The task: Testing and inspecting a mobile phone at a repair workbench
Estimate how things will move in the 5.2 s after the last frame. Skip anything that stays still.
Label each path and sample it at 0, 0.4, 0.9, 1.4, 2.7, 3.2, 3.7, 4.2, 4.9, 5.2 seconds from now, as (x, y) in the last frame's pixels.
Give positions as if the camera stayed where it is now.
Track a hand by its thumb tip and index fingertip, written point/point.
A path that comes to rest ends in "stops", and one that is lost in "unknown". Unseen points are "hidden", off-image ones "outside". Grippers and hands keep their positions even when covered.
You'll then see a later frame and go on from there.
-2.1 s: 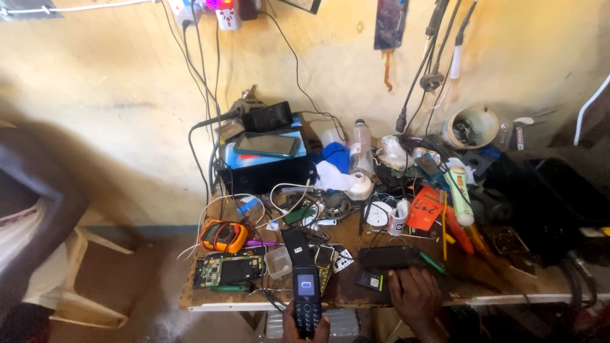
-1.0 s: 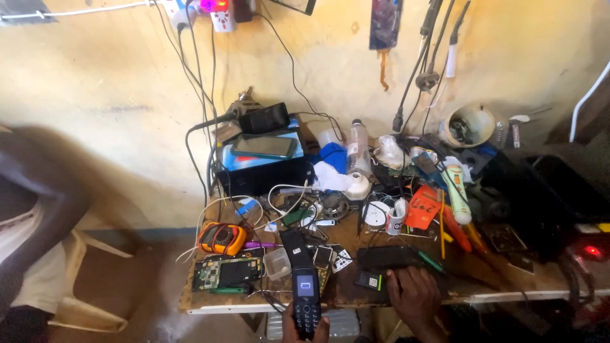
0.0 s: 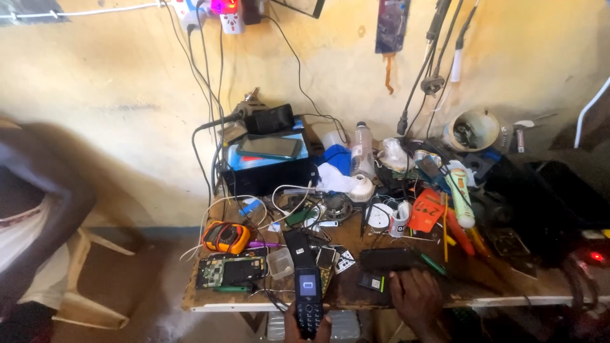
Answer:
right hand: (394, 274)/(401, 285) (394, 273)/(402, 286) (394, 274)/(402, 286) (394, 273)/(401, 286) (394, 274)/(402, 286) (395, 273)/(402, 285) (393, 278)/(400, 297) (326, 299)/(324, 299) (325, 304)/(318, 298) (326, 301)/(317, 295)

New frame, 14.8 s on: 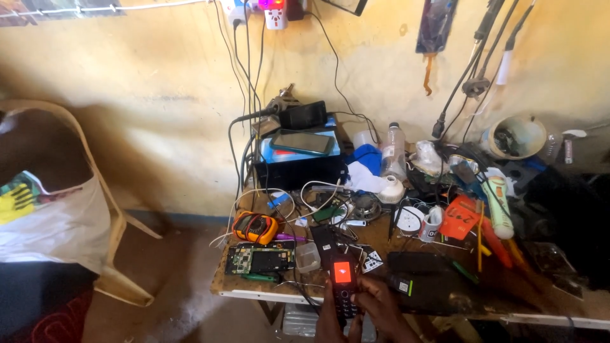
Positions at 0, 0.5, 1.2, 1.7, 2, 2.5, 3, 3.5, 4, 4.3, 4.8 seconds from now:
right hand: (353, 297)/(345, 289) (352, 297)/(342, 287) (343, 305)/(335, 281) (345, 304)/(338, 287) (350, 303)/(338, 286) (351, 300)/(338, 283) (352, 300)/(340, 284) (353, 301)/(339, 289) (353, 304)/(348, 291) (353, 302)/(349, 284) (345, 309)/(336, 287)

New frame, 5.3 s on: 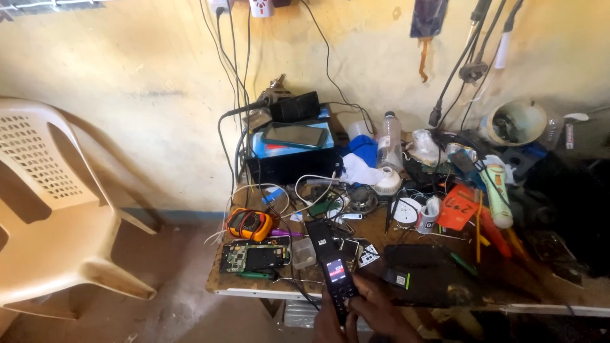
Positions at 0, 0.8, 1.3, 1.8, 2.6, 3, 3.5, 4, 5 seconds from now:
left hand: (352, 308)/(326, 286) (351, 308)/(319, 287) (351, 306)/(316, 282) stops
right hand: (349, 301)/(333, 279) (350, 300)/(334, 284) (344, 307)/(333, 275) (342, 309)/(329, 276) (350, 301)/(332, 280) (348, 303)/(331, 281) (340, 309)/(333, 272) (341, 311)/(328, 273) (352, 307)/(332, 278)

